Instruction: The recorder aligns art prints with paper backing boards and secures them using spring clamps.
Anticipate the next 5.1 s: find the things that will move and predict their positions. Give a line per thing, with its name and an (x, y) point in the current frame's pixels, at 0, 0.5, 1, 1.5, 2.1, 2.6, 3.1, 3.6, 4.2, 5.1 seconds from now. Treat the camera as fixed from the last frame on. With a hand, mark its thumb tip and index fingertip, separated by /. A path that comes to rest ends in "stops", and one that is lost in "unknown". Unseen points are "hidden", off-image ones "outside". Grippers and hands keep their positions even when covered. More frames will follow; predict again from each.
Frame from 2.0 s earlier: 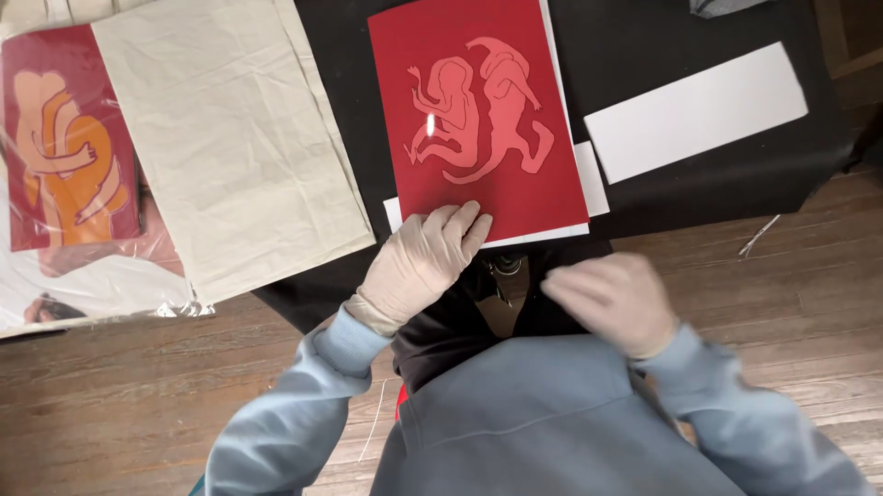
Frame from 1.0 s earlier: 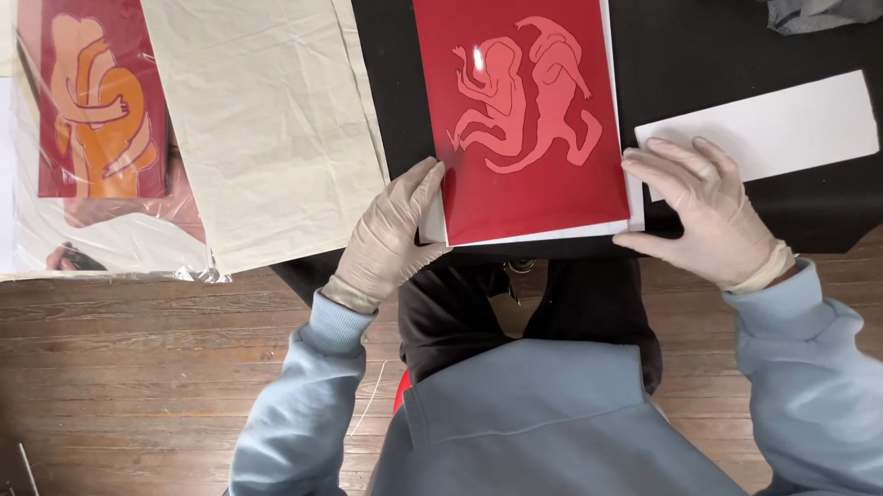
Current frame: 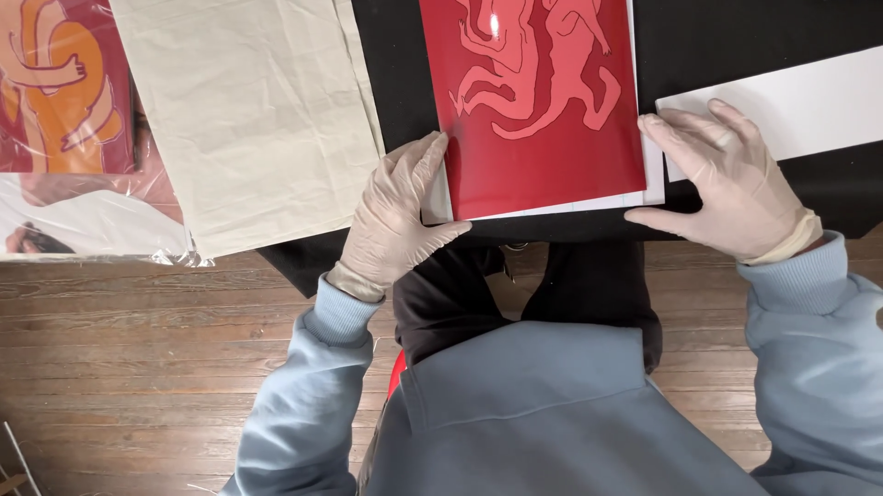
red art print with pink figures on white backing: (533, 85) (535, 87) (532, 86) (535, 91) (536, 91) (535, 92) (535, 93) (536, 91) (539, 96) (541, 101)
left hand: (468, 230)/(443, 136) (468, 227)/(441, 128) (467, 227)/(460, 150) (466, 235)/(455, 148) (472, 225)/(446, 132) (470, 226)/(423, 125) (470, 224)/(421, 121) (473, 229)/(469, 154) stops
right hand: (633, 218)/(648, 120) (631, 213)/(654, 118) (629, 205)/(618, 152) (635, 208)/(625, 164) (632, 210)/(623, 164) (626, 212)/(630, 137) (627, 214)/(640, 126) (628, 211)/(617, 161) (629, 214)/(619, 173) (628, 212)/(620, 173)

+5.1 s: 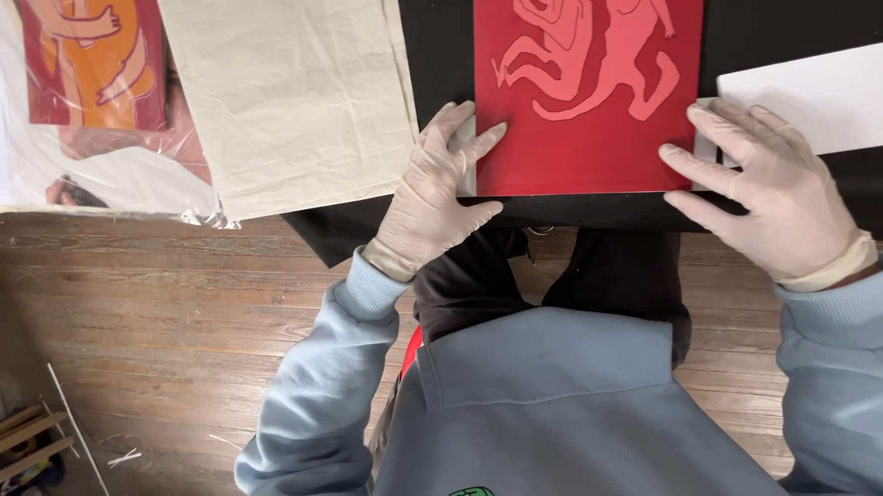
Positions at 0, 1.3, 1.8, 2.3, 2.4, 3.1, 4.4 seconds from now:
left hand: (504, 213)/(503, 127) (501, 199)/(491, 126) (504, 202)/(498, 119) (516, 198)/(501, 117) (516, 198)/(500, 120) (515, 196)/(500, 115) (505, 198)/(491, 119)
right hand: (673, 198)/(669, 155) (666, 187)/(662, 143) (670, 187)/(660, 145) (674, 181)/(671, 141) (675, 182)/(671, 142) (676, 180)/(672, 141) (672, 173)/(661, 132)

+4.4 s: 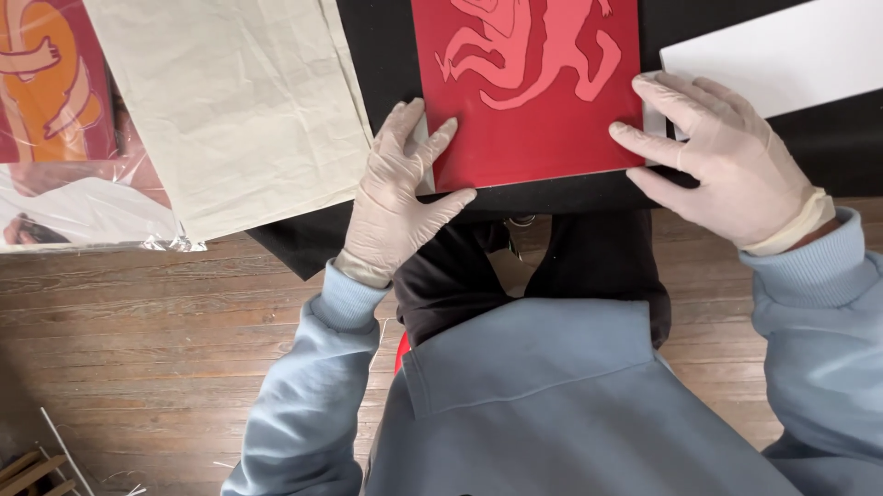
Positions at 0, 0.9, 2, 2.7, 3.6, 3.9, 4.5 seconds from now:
red art print with pink figures on white backing: (530, 66) (530, 69) (580, 44) (534, 82) (545, 93) stops
white paper board strip: (789, 61) (789, 61) (789, 61) (789, 61) (701, 197) (570, 201) (549, 186)
left hand: (474, 203)/(453, 125) (504, 108)/(485, 81) (532, 125)/(522, 20) (540, 136)/(559, 77) (547, 116)/(561, 79) (545, 111)/(556, 81) (543, 101)/(560, 68)
right hand: (635, 169)/(620, 128) (610, 138)/(597, 95) (574, 80)/(574, 14) (577, 82)/(579, 9) (699, 267)/(689, 196) (585, 260)/(564, 208) (576, 245)/(559, 192)

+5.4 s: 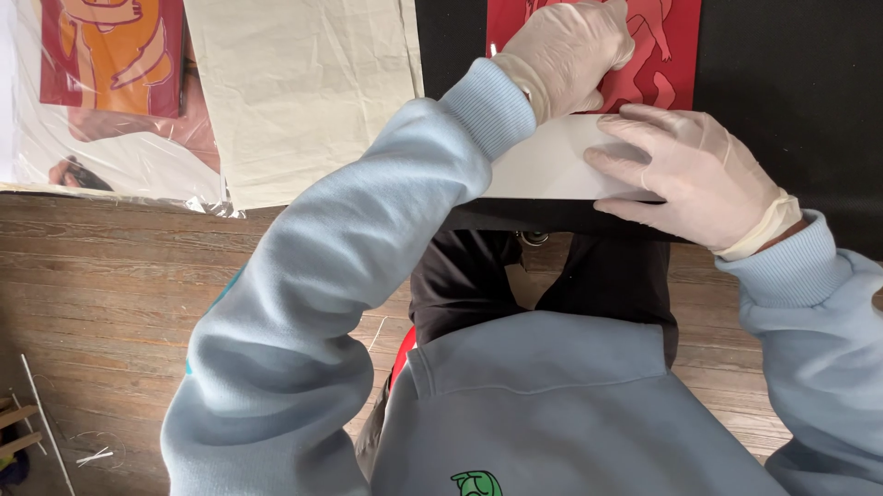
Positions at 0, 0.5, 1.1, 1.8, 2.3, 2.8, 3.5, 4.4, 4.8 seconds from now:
red art print with pink figures on white backing: (593, 59) (593, 59) (593, 59) (593, 59) (593, 59) (593, 59) (591, 76) (570, 75) (567, 80)
white paper board strip: (585, 156) (581, 158) (575, 141) (580, 143) (580, 145) (869, 92) (778, 84) stops
left hand: (587, 86)/(592, 50) (583, 95)/(594, 58) (567, 86)/(584, 39) (573, 92)/(588, 49) (574, 93)/(588, 50) (570, 100)/(582, 55) (581, 114)/(581, 84) (507, 192)/(516, 165) (499, 191)/(509, 166)
right hand: (604, 205)/(594, 156) (604, 209)/(596, 158) (587, 174)/(586, 133) (605, 194)/(590, 147) (617, 193)/(601, 145) (850, 187)/(864, 137) (645, 194)/(639, 175) (646, 202)/(638, 183) (632, 199)/(628, 181)

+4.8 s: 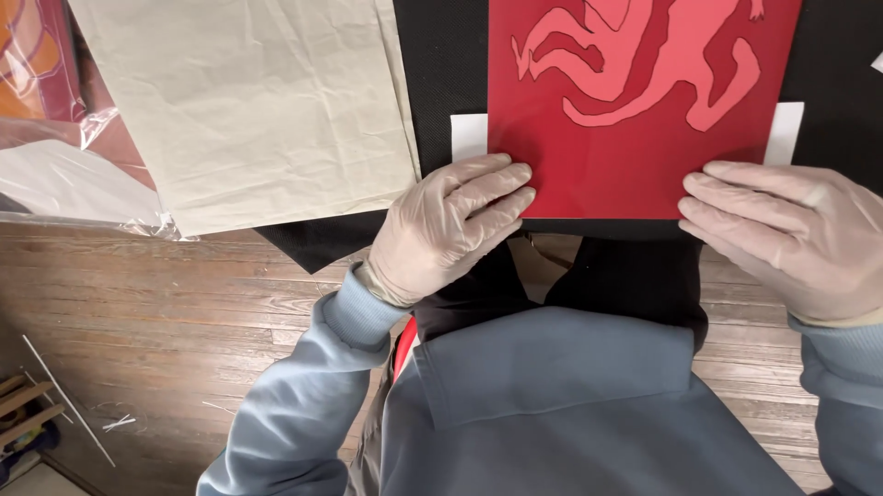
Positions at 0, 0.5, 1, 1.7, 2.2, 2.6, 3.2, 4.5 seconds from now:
red art print with pink figures on white backing: (637, 80) (637, 80) (641, 83) (672, 85) (679, 92) (663, 113) (647, 127) (646, 55)
left hand: (514, 217)/(531, 192) (511, 219)/(529, 192) (514, 221)/(528, 191) (515, 216)/(531, 184) (515, 214)/(530, 184) (513, 213)/(528, 178) (509, 220)/(534, 189) (591, 113)/(617, 79)
right hand: (691, 224)/(692, 202) (696, 220)/(694, 199) (694, 217)/(697, 197) (724, 209)/(710, 178) (731, 210)/(721, 183) (732, 205)/(723, 180) (731, 219)/(728, 191) (716, 232)/(710, 199)

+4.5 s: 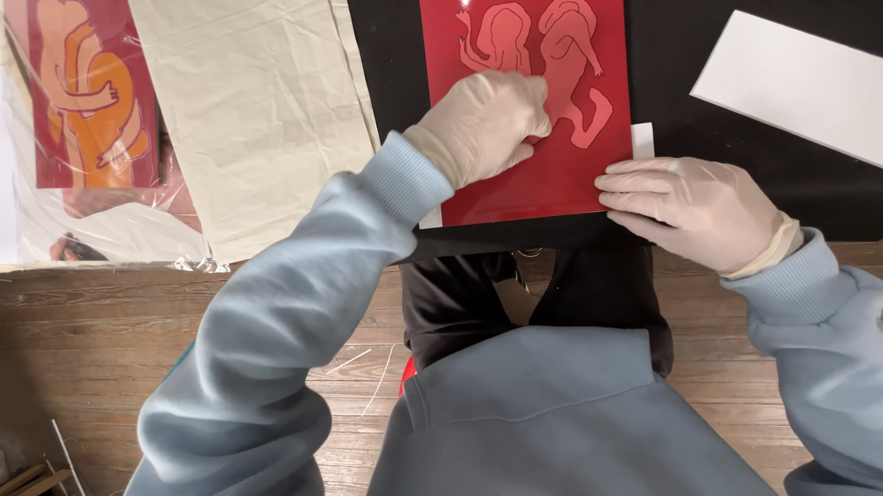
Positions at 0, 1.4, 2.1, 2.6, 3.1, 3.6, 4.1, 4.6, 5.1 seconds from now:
white paper board strip: (800, 88) (730, 148) (519, 201) (528, 204) (532, 195) (534, 185) (536, 184) (536, 184) (527, 183)
left hand: (524, 147)/(538, 123) (523, 153)/(534, 97) (518, 155)/(528, 98) (515, 134)/(524, 117) (526, 123)/(531, 99) (526, 121)/(530, 85) (527, 124)/(535, 85) (528, 124)/(534, 90) (530, 149)/(526, 147)
right hand: (619, 213)/(608, 190) (760, 207)/(747, 146) (560, 242)/(536, 190) (562, 242)/(540, 186) (563, 234)/(542, 179) (558, 224)/(538, 170) stops

